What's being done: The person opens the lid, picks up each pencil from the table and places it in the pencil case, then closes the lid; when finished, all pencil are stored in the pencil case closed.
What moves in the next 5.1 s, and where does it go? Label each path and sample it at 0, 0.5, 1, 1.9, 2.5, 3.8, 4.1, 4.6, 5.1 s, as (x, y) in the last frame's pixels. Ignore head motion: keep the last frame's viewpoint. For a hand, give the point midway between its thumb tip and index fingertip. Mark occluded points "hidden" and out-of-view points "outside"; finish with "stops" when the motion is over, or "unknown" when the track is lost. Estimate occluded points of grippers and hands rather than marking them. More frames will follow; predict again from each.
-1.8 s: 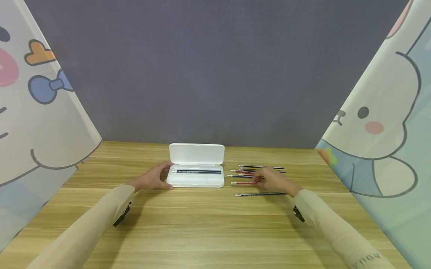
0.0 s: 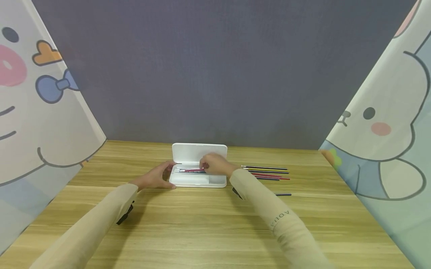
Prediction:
dark blue pencil: (279, 195) (279, 195) (279, 195) (279, 195) (279, 195) (279, 195) (262, 195) (263, 195) (260, 193)
right hand: (203, 172) (196, 171) (196, 173) (212, 172) (235, 178) (265, 197) (265, 199) (265, 200) (264, 196)

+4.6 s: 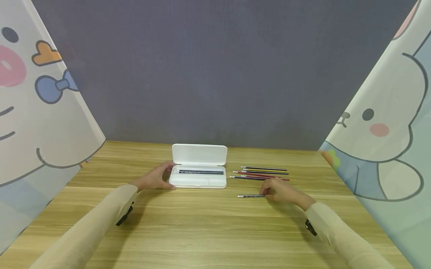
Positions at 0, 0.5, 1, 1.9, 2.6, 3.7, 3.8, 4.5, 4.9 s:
dark blue pencil: (263, 196) (260, 194) (250, 184) (217, 171) (200, 172) stops
right hand: (265, 200) (263, 197) (252, 187) (220, 173) (199, 173) (198, 175) (199, 174) (219, 174) (234, 176)

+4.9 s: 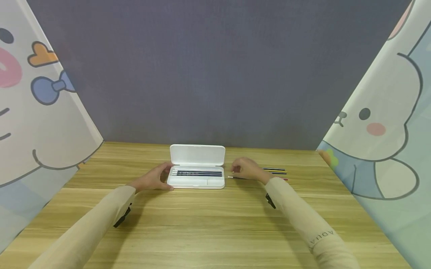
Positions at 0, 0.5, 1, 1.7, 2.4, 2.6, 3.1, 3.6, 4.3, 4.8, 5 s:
dark blue pencil: (239, 178) (239, 178) (250, 179) (249, 179) (230, 174) (220, 172) (204, 172) (196, 172) (193, 172) (195, 172) (197, 172)
right hand: (232, 176) (247, 180) (250, 183) (249, 182) (231, 177) (222, 176) (204, 173) (194, 171) (191, 173) (193, 172) (196, 172)

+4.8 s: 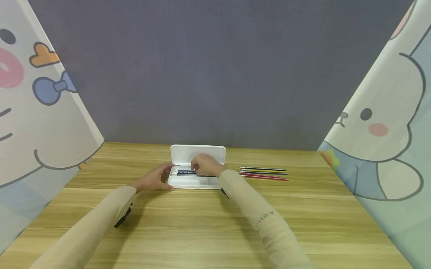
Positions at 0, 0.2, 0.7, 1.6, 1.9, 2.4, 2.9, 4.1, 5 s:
red pencil: (264, 179) (264, 179) (264, 179) (264, 179) (264, 179) (250, 178) (251, 179) (236, 173) (200, 170)
right hand: (193, 173) (196, 172) (215, 172) (245, 178) (249, 180) (250, 181) (250, 182) (235, 176) (199, 172)

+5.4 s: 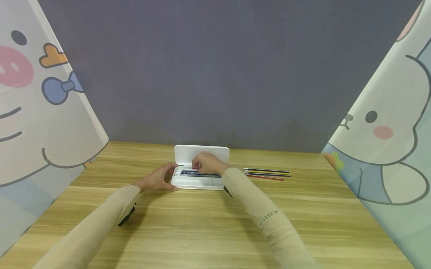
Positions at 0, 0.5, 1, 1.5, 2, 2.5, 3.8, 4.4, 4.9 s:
red pencil: (197, 170) (189, 171) (188, 171) (189, 172) (195, 172) (202, 172) stops
right hand: (194, 172) (186, 172) (184, 172) (185, 173) (191, 172) (205, 173) (249, 179) (255, 180) (257, 180)

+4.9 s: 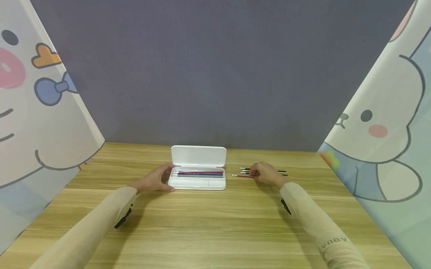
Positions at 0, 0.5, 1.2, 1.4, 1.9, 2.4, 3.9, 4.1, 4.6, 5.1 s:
red pencil: (254, 176) (254, 176) (246, 173) (239, 173) (219, 174) (205, 174) (196, 175) stops
right hand: (254, 180) (255, 179) (245, 176) (240, 176) (220, 176) (204, 173) (195, 175) (196, 175) (204, 174) (221, 174)

